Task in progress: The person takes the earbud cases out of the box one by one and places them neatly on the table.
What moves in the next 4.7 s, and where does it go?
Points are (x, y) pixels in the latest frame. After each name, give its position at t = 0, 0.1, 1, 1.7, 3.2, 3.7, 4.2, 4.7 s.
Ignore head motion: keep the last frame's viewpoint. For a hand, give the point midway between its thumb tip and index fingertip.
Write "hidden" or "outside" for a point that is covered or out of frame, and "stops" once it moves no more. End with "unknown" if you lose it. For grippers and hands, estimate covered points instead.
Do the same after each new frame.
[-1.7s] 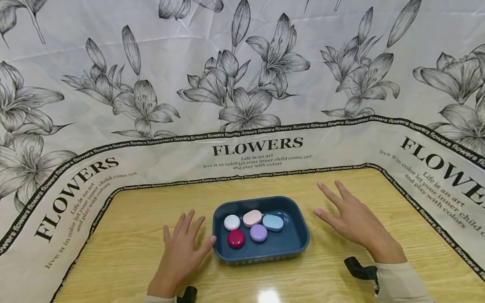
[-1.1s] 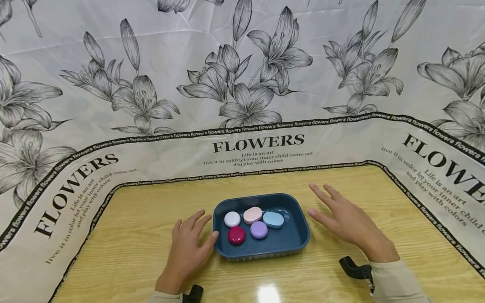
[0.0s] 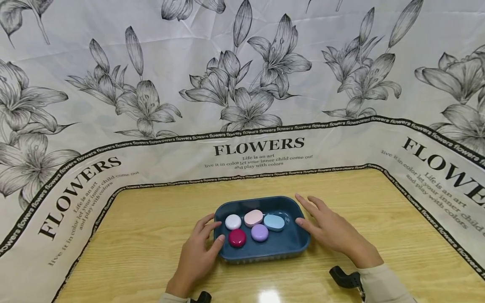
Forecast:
right hand: (303, 206) (303, 207) (301, 209) (301, 206) (284, 206) (280, 203) (278, 210) (276, 215)

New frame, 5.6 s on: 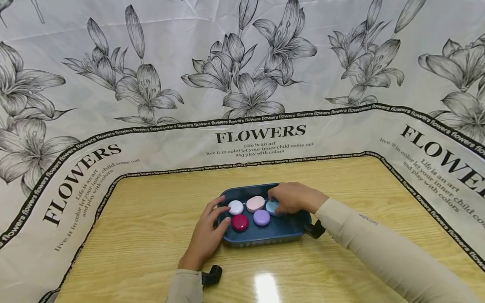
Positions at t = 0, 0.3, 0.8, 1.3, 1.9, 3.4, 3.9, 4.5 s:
light blue earbud case: (273, 207) (272, 207) (271, 208) (272, 207) (272, 205) (274, 200) (276, 197) (282, 195)
right hand: (280, 207) (280, 208) (279, 208) (280, 208) (278, 206) (278, 199) (280, 195) (287, 193)

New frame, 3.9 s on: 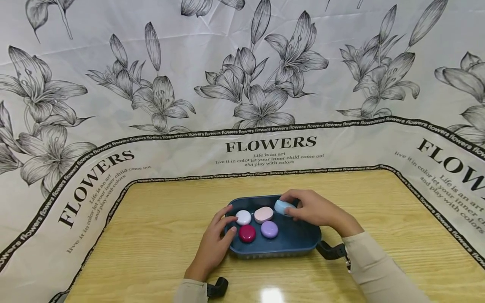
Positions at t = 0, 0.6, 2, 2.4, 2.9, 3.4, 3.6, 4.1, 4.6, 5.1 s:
light blue earbud case: (284, 208) (291, 205) (326, 186) (330, 189) (334, 192) (329, 195) (327, 195) (330, 197) (329, 200) (330, 202)
right hand: (289, 206) (296, 204) (331, 185) (334, 188) (337, 192) (336, 194) (334, 195) (337, 197) stops

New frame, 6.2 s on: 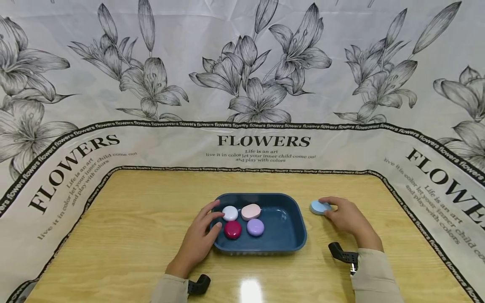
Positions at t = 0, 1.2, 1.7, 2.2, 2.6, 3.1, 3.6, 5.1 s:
right hand: (327, 205) (331, 192) (310, 191) (295, 197) (295, 198) (291, 199) (285, 200) (261, 203)

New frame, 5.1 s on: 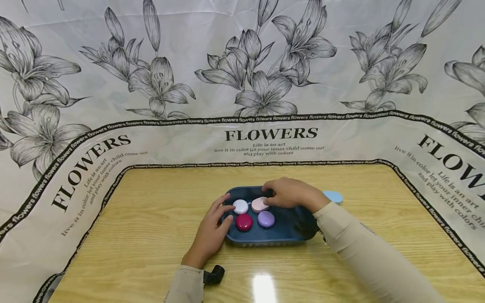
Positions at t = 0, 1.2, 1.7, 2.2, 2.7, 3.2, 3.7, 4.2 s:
right hand: (270, 196) (261, 203) (263, 208) (263, 210) (263, 211) (260, 211) (260, 213) (264, 211)

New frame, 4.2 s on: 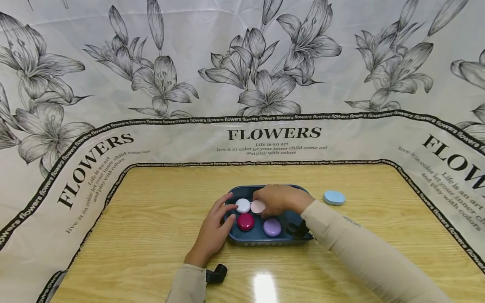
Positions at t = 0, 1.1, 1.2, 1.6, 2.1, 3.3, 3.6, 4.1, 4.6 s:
pale pink earbud case: (258, 206) (265, 199) (265, 199) (274, 195) (275, 197) (286, 190) (290, 189) (294, 188) (308, 189)
right hand: (266, 210) (270, 204) (270, 203) (277, 198) (279, 199) (288, 191) (293, 192) (298, 190) (310, 190)

